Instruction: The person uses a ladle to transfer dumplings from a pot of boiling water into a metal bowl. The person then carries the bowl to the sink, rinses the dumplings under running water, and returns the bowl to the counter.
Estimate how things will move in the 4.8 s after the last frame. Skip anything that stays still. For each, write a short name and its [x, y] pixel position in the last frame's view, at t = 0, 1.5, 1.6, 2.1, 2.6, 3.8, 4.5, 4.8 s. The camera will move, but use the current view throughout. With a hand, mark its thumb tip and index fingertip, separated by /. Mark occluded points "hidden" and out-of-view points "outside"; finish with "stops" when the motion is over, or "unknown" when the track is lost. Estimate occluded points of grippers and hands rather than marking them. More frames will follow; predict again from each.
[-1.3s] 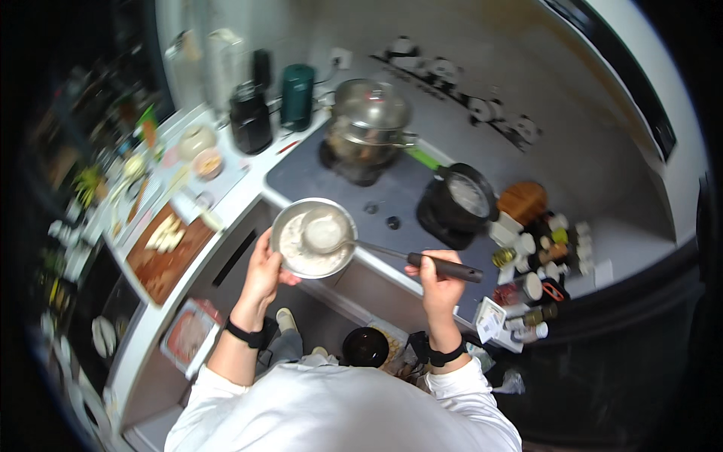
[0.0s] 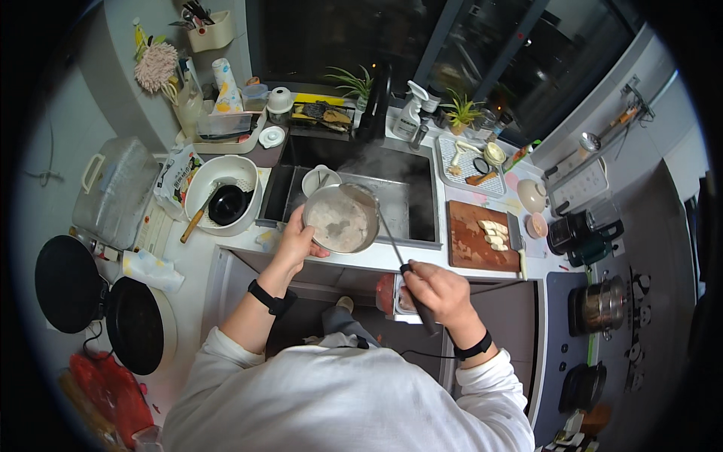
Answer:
stainless steel bowl: [340, 219] [338, 191] [340, 191] [352, 196] [356, 204] [350, 216] [349, 225] [356, 220]
steel ladle with black handle: [392, 244] hidden hidden [405, 166] [392, 199] [408, 203] [420, 207] [427, 203]
left hand: [311, 230]/[310, 207] [315, 197]/[313, 184] [317, 197]/[316, 184] [330, 199]/[327, 187] [339, 203]/[336, 192] [334, 214]/[335, 203] [334, 221]/[337, 221] [337, 220]/[335, 235]
right hand: [409, 285]/[413, 274] [372, 153]/[378, 150] [371, 153]/[377, 151] [411, 167]/[416, 166] [410, 203]/[411, 202] [413, 221]/[418, 212] [423, 222]/[431, 215] [431, 219]/[439, 212]

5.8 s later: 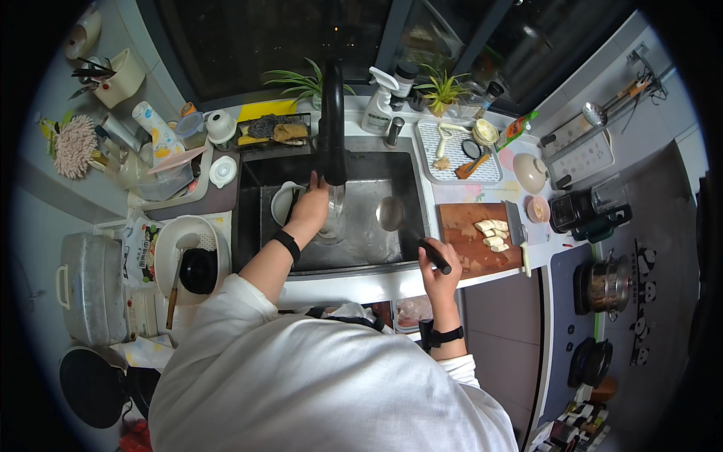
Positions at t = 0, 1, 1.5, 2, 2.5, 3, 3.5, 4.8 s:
stainless steel bowl: [330, 219] [352, 218] [311, 217] [309, 219] [331, 218] [339, 208] [334, 207] [334, 201]
steel ladle with black handle: [412, 234] [426, 232] [381, 228] [351, 225] [363, 242] [374, 247] [374, 244] [387, 222]
left hand: [318, 197]/[320, 177] [325, 219]/[324, 205] [297, 220]/[292, 201] [291, 222]/[284, 205] [312, 219]/[306, 202] [316, 207]/[314, 189] [319, 218]/[321, 215] [330, 198]/[338, 175]
right hand: [422, 250]/[430, 242] [434, 245]/[441, 239] [408, 238]/[407, 232] [374, 251]/[373, 240] [391, 301]/[378, 288] [374, 282]/[371, 264] [381, 260]/[384, 250] [398, 252]/[394, 236]

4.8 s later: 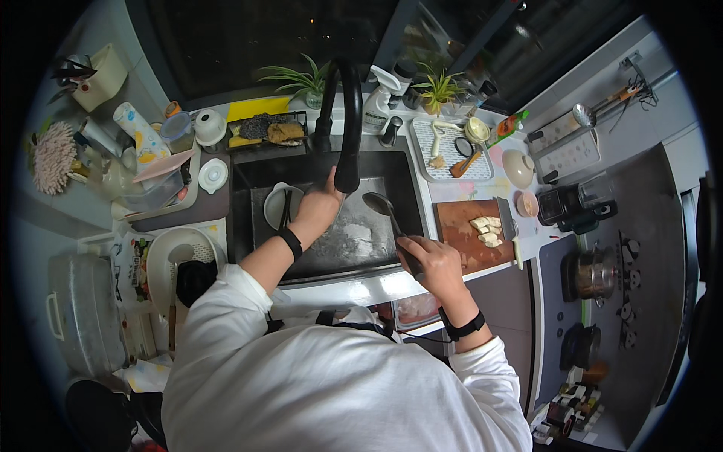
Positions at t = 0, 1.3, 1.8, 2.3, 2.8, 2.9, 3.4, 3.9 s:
stainless steel bowl: [332, 203] [348, 191] [356, 214] [336, 206] [382, 239] [424, 261] [543, 339] [568, 323]
steel ladle with black handle: [395, 227] [408, 246] [422, 235] [423, 262] [541, 327] [549, 344] [569, 375] [580, 358]
left hand: [328, 200]/[335, 176] [337, 169]/[344, 159] [340, 233]/[353, 241] [321, 223]/[334, 237] [358, 261]/[358, 256] [397, 284]/[396, 283] [533, 342]/[533, 335] [563, 319]/[563, 311]
right hand: [408, 256]/[404, 241] [419, 295]/[416, 260] [425, 289]/[419, 268] [412, 300]/[412, 287] [540, 342]/[539, 329] [549, 358]/[547, 348] [566, 397]/[567, 390] [582, 383]/[579, 376]

